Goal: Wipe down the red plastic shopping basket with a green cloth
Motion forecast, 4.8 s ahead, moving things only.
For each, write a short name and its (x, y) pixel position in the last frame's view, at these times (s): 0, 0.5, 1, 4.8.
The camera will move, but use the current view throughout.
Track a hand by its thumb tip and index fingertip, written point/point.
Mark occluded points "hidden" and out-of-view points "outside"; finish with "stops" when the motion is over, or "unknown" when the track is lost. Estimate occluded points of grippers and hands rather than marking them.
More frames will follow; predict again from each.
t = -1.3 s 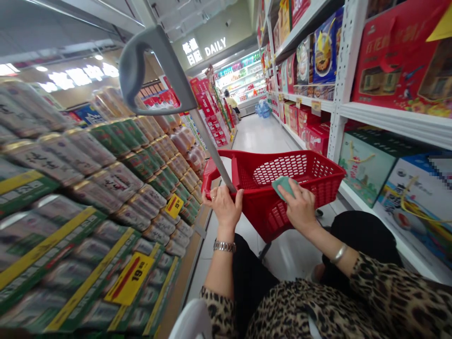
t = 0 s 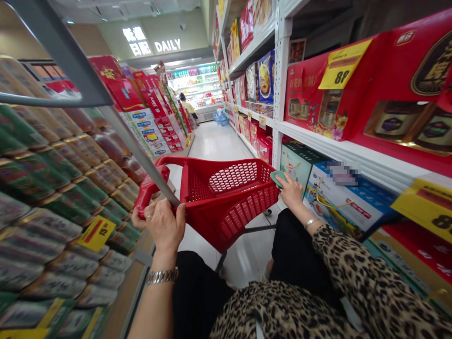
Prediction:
green cloth: (278, 178) (227, 200) (215, 206) (222, 172)
red plastic shopping basket cart: (219, 198) (219, 197) (219, 197) (217, 179)
left hand: (181, 204)/(175, 210) (180, 204)/(173, 212) (176, 207)/(170, 215) (193, 156)/(183, 157)
right hand: (283, 188)/(274, 177) (235, 213)/(221, 203) (221, 216)/(206, 212) (229, 178)/(216, 174)

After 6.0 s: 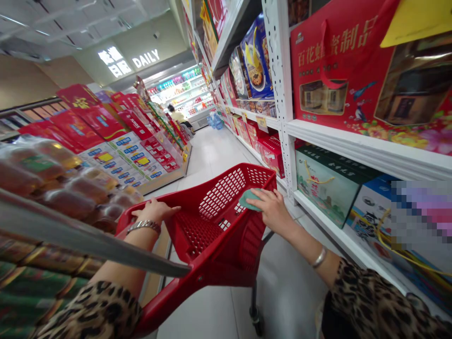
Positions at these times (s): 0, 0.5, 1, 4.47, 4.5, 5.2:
green cloth: (251, 200) (242, 213) (230, 230) (252, 205) (255, 202) (259, 203)
red plastic shopping basket cart: (213, 226) (217, 230) (220, 235) (215, 233) (215, 233) (205, 254)

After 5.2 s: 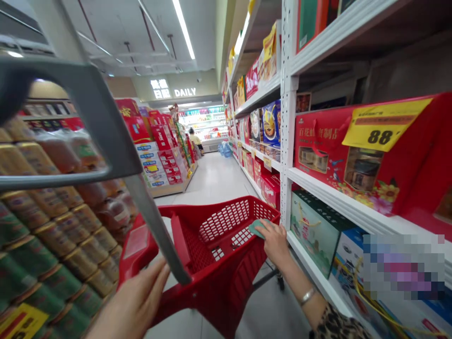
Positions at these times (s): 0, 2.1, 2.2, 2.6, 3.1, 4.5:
green cloth: (258, 228) (275, 266) (273, 266) (270, 266) (262, 281) (281, 263)
red plastic shopping basket cart: (212, 252) outside outside outside outside (200, 330)
right hand: (268, 237)/(253, 229) (289, 283)/(268, 264) (288, 284)/(268, 265) (287, 283)/(266, 264) (276, 301)/(255, 278) (295, 289)/(273, 260)

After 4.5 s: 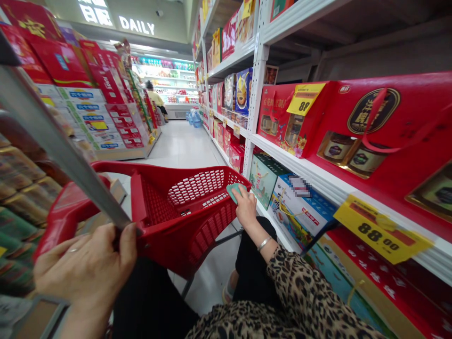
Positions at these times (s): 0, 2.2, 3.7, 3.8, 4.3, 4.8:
green cloth: (235, 191) (227, 200) (247, 188) (248, 187) (248, 193) (210, 212)
left hand: (130, 229)/(114, 252) (123, 235)/(107, 253) (115, 234)/(102, 248) (115, 233)/(102, 248) (121, 234)/(105, 248) (126, 232)/(113, 247)
right hand: (242, 203)/(231, 190) (233, 211)/(221, 199) (254, 198)/(244, 186) (255, 197)/(246, 185) (253, 204)/(245, 190) (215, 222)/(201, 212)

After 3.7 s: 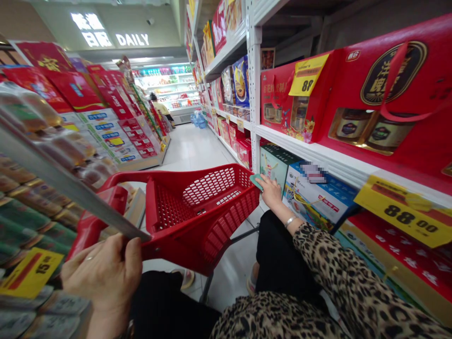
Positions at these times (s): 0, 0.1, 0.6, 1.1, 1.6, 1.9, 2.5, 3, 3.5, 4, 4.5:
green cloth: (257, 181) (257, 180) (258, 186) (222, 208) (198, 222) (220, 208) (246, 193) (245, 193) (243, 195) (213, 214) (176, 239)
left hand: (136, 237)/(128, 250) (136, 237)/(128, 251) (141, 237)/(131, 250) (146, 235)/(137, 249) (145, 239)/(134, 250) (144, 239)/(134, 248) (143, 243)/(134, 251) stops
right hand: (266, 191)/(254, 179) (267, 189)/(255, 178) (265, 196)/(255, 184) (228, 218)/(214, 210) (206, 229)/(188, 224) (229, 217)/(211, 209) (256, 203)/(241, 192) (256, 204)/(241, 192) (252, 205)/(238, 193) (221, 223)/(204, 212) (180, 252)/(164, 244)

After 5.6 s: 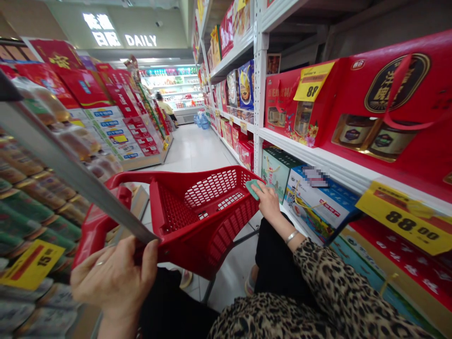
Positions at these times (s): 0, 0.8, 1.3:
green cloth: (254, 188) (238, 200) (238, 197)
left hand: (152, 242)/(141, 246) (167, 235)/(154, 240) (166, 231)/(153, 239)
right hand: (264, 199)/(251, 186) (243, 212)/(231, 198) (246, 208)/(233, 196)

